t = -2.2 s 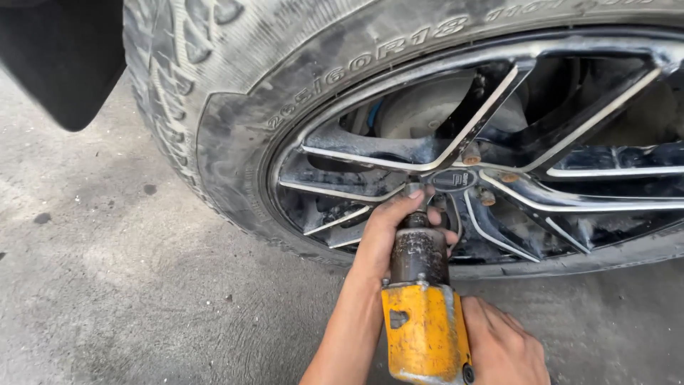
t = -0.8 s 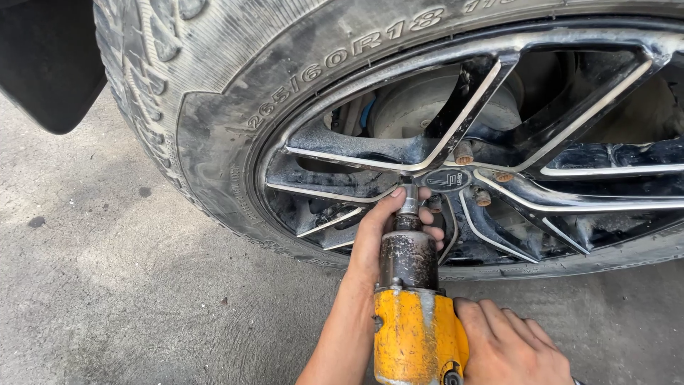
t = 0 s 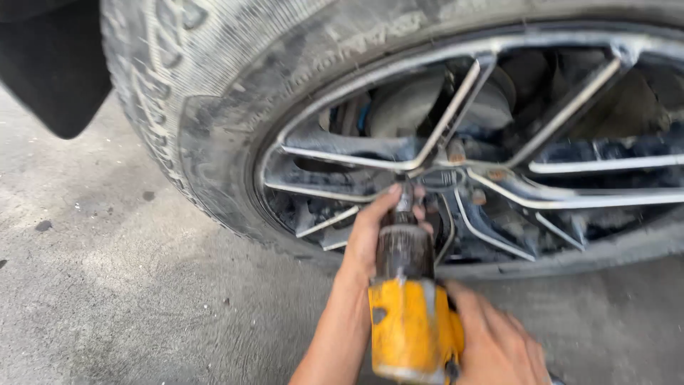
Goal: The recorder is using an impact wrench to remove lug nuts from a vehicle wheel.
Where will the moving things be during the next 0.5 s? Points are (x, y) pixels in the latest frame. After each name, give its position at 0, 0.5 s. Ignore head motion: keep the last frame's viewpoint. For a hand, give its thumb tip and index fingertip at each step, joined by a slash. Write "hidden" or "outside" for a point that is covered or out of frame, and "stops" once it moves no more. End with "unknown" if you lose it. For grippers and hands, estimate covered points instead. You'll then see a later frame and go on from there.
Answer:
right hand: (452, 326)/(452, 281) (450, 317)/(472, 287)

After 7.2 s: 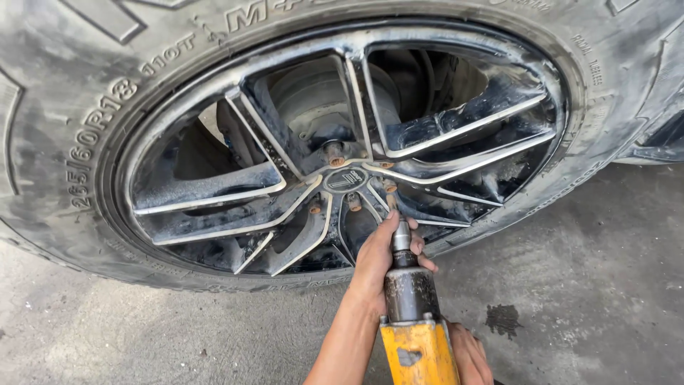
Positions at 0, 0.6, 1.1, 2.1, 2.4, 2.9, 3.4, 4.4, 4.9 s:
yellow pneumatic impact wrench: (416, 329) (404, 342) (417, 332) (454, 319) (451, 324) (468, 322) stops
left hand: (391, 213)/(413, 227) (382, 217)/(407, 230) (421, 211)/(432, 227) (465, 207)/(461, 224) (454, 205)/(455, 222) (452, 205)/(463, 221) (443, 204)/(455, 223) (425, 210)/(457, 217) (428, 210)/(462, 216)
right hand: (446, 349)/(449, 318) (432, 351)/(437, 337) (437, 373)/(434, 347) (474, 339)/(470, 316) (478, 343)/(474, 314) (506, 355)/(503, 315) (503, 368)/(499, 315) (517, 367)/(508, 313) (519, 370)/(511, 313)

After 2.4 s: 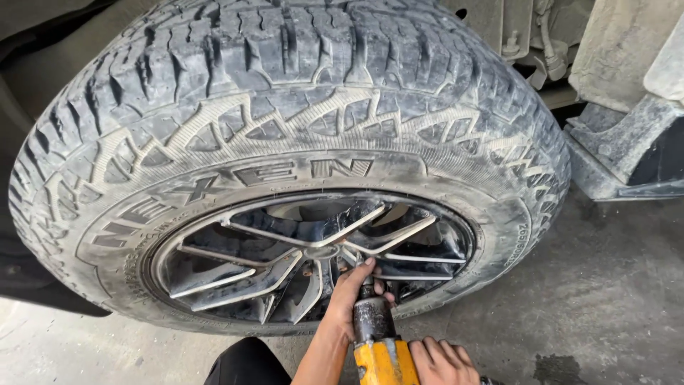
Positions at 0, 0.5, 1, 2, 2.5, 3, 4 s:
left hand: (370, 259)/(377, 270) (367, 259)/(381, 269) (366, 258)/(380, 270) (356, 262)/(380, 265) stops
right hand: (416, 361)/(419, 339) (421, 371)/(423, 340) (418, 380)/(422, 339) stops

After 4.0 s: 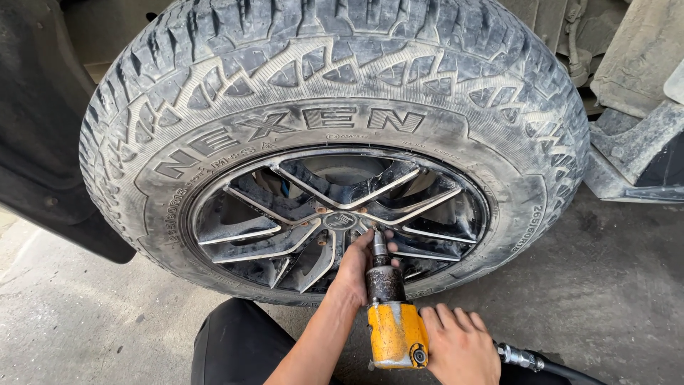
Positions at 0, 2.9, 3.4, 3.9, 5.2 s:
yellow pneumatic impact wrench: (391, 307) (364, 293) (376, 296) (340, 320) (326, 310)
left hand: (370, 231)/(392, 236) (353, 227)/(364, 234) (364, 239)/(376, 248) (307, 244)/(317, 247) (310, 234)/(324, 238)

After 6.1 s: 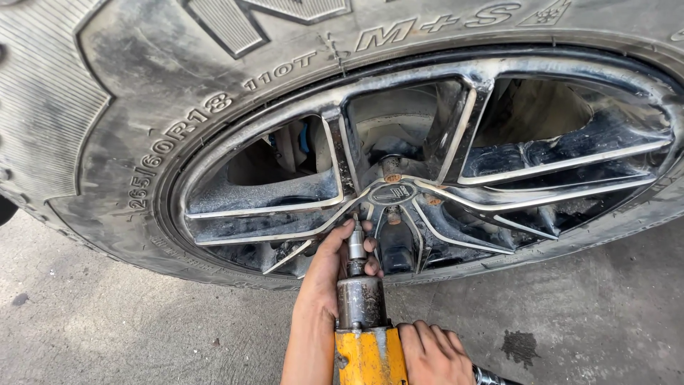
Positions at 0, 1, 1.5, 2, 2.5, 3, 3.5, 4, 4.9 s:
left hand: (348, 222)/(368, 227) (355, 234)/(368, 225) stops

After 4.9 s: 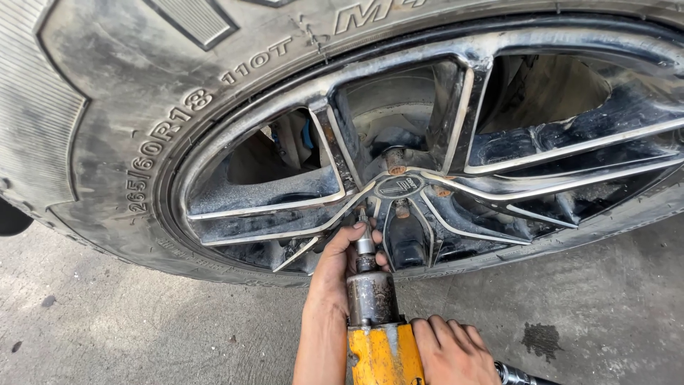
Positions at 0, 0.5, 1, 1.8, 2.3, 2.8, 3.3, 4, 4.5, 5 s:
left hand: (360, 226)/(371, 222) (360, 225)/(372, 223) (358, 223)/(373, 220) (354, 214)/(373, 219) (352, 215)/(376, 220) (351, 216)/(374, 222) (353, 214)/(379, 220) (355, 212)/(375, 219) (353, 213)/(372, 223) (349, 212)/(372, 219)
right hand: (409, 356)/(422, 314) (409, 356)/(422, 314) (409, 349)/(417, 309) (392, 363)/(409, 296) (383, 375)/(417, 305) (415, 367)/(417, 322) (385, 373)/(414, 307) (398, 365)/(416, 315) (416, 360)/(416, 321) (414, 360)/(414, 318)

